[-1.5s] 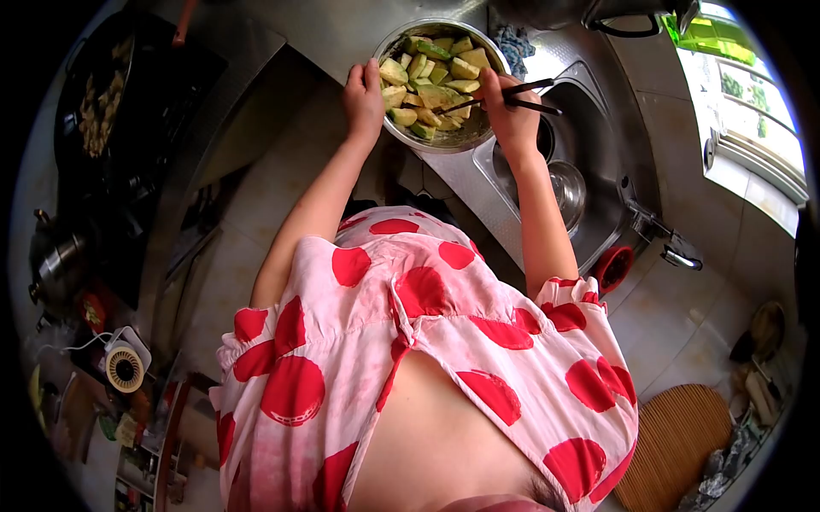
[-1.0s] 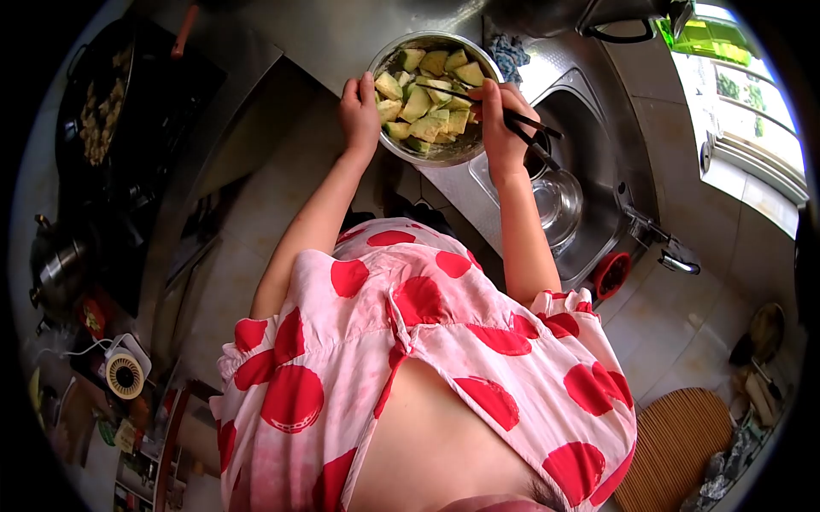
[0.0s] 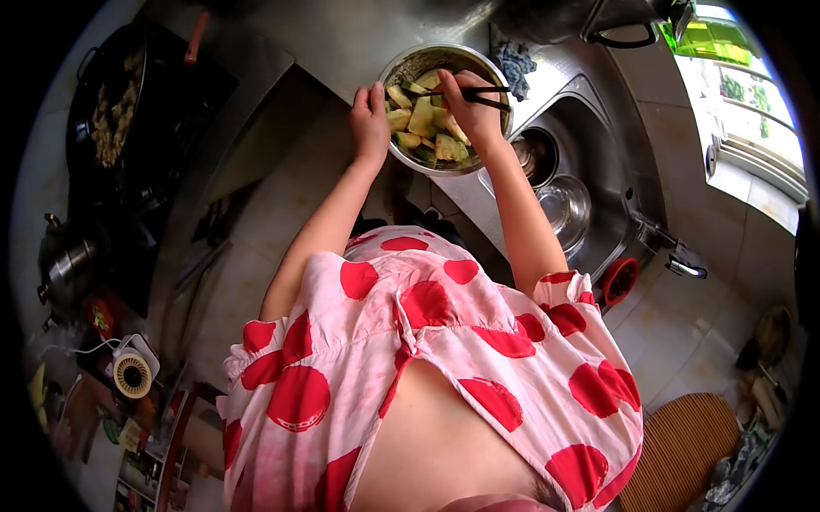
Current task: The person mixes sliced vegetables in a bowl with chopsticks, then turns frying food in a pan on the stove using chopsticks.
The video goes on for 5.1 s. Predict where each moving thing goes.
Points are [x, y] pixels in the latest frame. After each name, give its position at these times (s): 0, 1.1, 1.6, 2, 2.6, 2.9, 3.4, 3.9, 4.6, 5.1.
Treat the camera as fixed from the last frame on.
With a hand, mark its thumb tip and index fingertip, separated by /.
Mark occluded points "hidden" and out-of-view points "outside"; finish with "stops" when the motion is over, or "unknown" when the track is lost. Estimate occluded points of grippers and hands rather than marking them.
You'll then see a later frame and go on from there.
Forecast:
pair of long black chopsticks: [459, 93] [506, 107] [441, 111] [464, 76] [533, 100] [519, 102] [524, 126] [493, 106] [517, 87] [485, 105]
right hand: [441, 75]/[445, 90] [494, 76]/[482, 96] [417, 99]/[431, 112] [434, 57]/[442, 70] [516, 69]/[507, 84] [504, 76]/[493, 91] [502, 107]/[510, 123] [473, 81]/[467, 99] [493, 57]/[485, 74] [454, 80]/[453, 100]

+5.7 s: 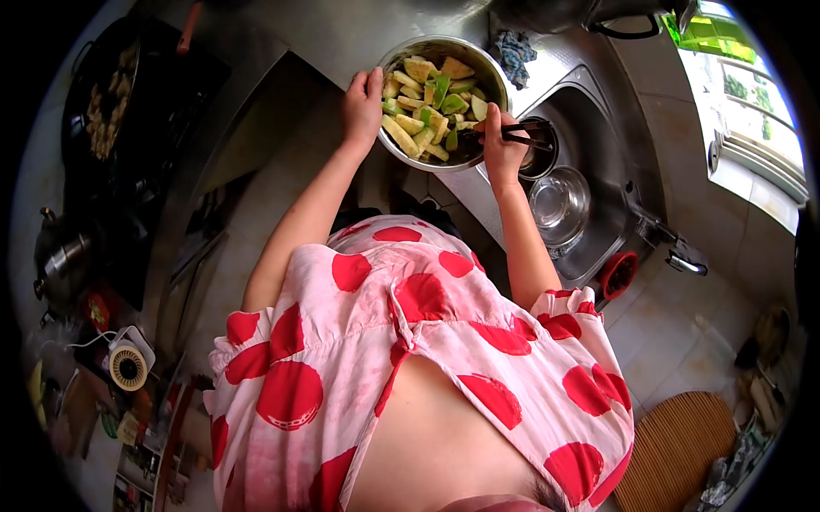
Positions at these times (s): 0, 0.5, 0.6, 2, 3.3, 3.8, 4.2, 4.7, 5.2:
pair of long black chopsticks: [504, 132] [474, 86] [480, 92] [501, 120] [514, 67] [535, 110] [522, 99] [509, 146] [498, 117]
right hand: [490, 107]/[480, 122] [449, 59]/[446, 78] [442, 68]/[443, 87] [484, 96]/[480, 115] [495, 41]/[494, 56] [511, 82]/[511, 99] [514, 70]/[496, 81] [488, 118]/[483, 149] [479, 98]/[480, 118]

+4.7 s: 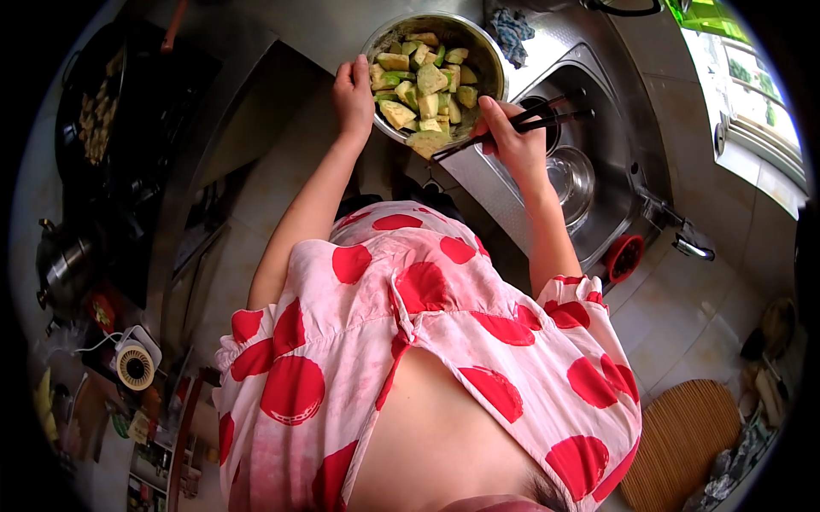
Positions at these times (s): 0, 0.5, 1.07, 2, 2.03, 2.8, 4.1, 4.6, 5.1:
pair of long black chopsticks: [509, 125] [497, 96] [522, 75] [472, 33] [471, 33] [499, 78] [504, 59] [487, 55] [489, 92]
left hand: [363, 58]/[365, 75] [363, 57]/[364, 78] [361, 57]/[363, 77] [360, 57]/[364, 76] [361, 57]/[364, 76] [378, 53]/[360, 59] [355, 63]/[358, 77] stops
right hand: [485, 97]/[481, 129] [476, 77]/[478, 98] [518, 41]/[490, 61] [448, 12]/[455, 27] [448, 14]/[453, 30] [470, 50]/[469, 68] [477, 27]/[468, 50] [454, 34]/[457, 51] [473, 65]/[463, 86]

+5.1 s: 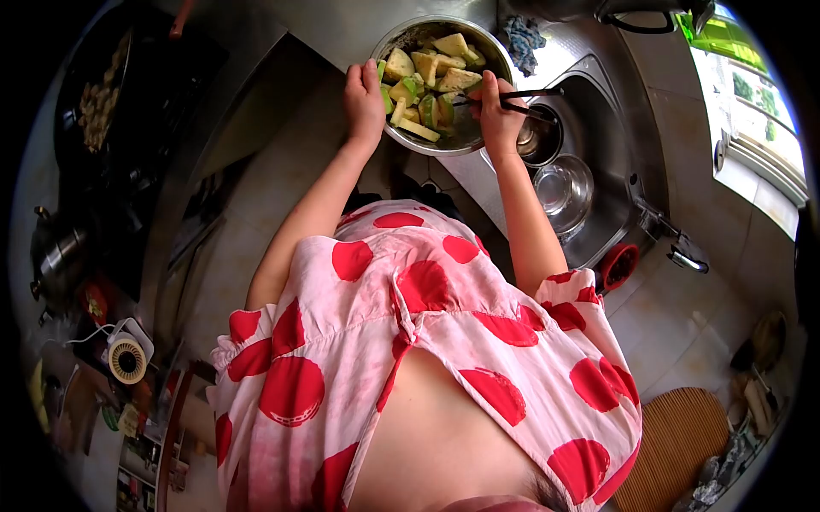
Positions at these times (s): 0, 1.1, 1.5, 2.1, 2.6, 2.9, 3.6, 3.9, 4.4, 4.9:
pair of long black chopsticks: [501, 100] [512, 92] [482, 83] [558, 104] [525, 96] [484, 87] [466, 111] [524, 64] [548, 98] [508, 92]
left hand: [371, 61]/[373, 76] [372, 61]/[372, 77] [372, 60]/[371, 77] [436, 82]/[440, 60] [376, 77]/[372, 93] [377, 74]/[373, 92] [368, 74]/[374, 86] stops
right hand: [487, 73]/[475, 92] [497, 62]/[481, 85] [455, 60]/[457, 75] [532, 75]/[523, 85] [506, 74]/[508, 90] [466, 61]/[464, 82] [449, 95]/[464, 109] [496, 35]/[493, 51] [523, 64]/[514, 87] [489, 59]/[477, 81]

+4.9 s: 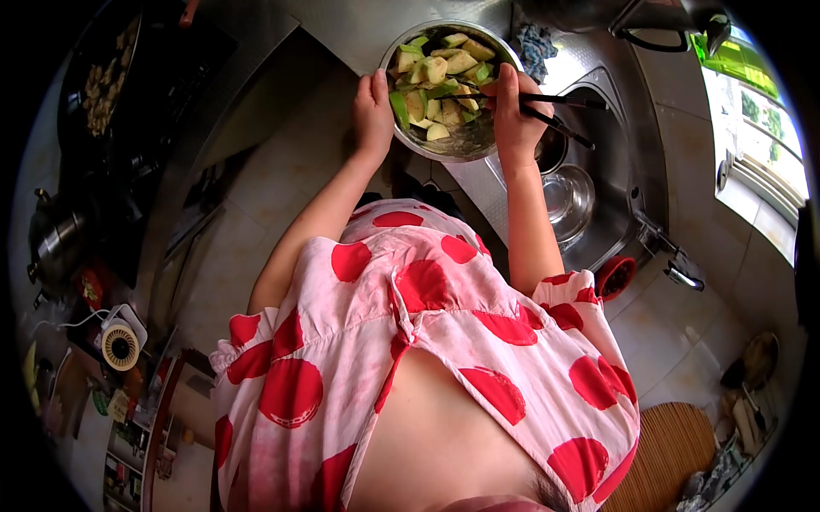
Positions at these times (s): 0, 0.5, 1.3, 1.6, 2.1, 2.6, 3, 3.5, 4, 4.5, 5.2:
pair of long black chopsticks: [519, 102] [548, 89] [513, 85] [492, 96] [484, 110] [577, 101] outside [69, 125] [74, 88] [48, 138] hidden
left hand: [381, 71]/[384, 84] [382, 72]/[385, 86] [379, 72]/[382, 85] [377, 72]/[379, 88] [374, 77]/[382, 91] [348, 92]/[357, 111] [247, 185]/[260, 192] [208, 239]/[218, 242] [220, 256]/[231, 258] [221, 250]/[232, 251] [219, 247]/[230, 249]
right hand: [502, 68]/[489, 89] [521, 56]/[517, 72] [483, 74]/[496, 79] [494, 84]/[494, 94] [495, 103]/[490, 109] [631, 102]/[607, 108] outside [60, 133]/[68, 120] unknown

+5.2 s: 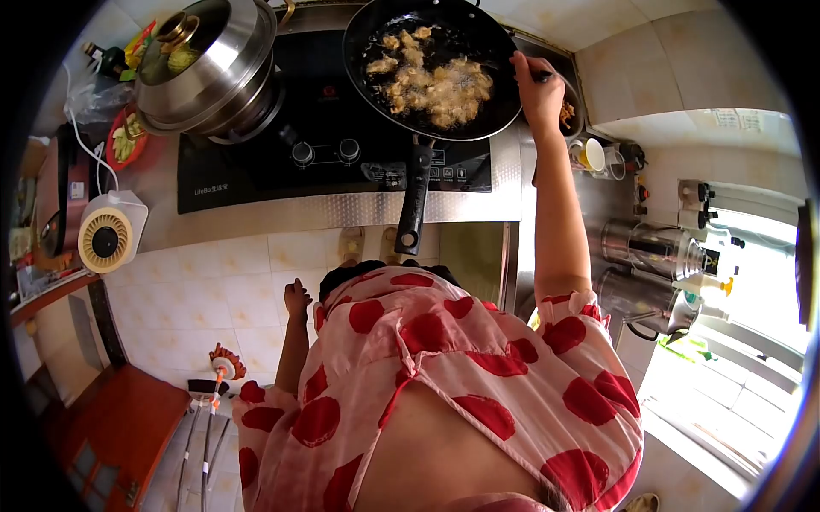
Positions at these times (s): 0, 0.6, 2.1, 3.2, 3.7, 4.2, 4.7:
pair of long black chopsticks: [510, 70] [516, 109] [482, 58] [494, 84] [507, 104] [520, 106] [483, 103]
right hand: [516, 55]/[518, 59] [526, 90]/[522, 100] [489, 49]/[489, 54] [503, 83]/[503, 83] [519, 103]/[517, 104] [547, 101]/[540, 95] [493, 101]/[489, 97]

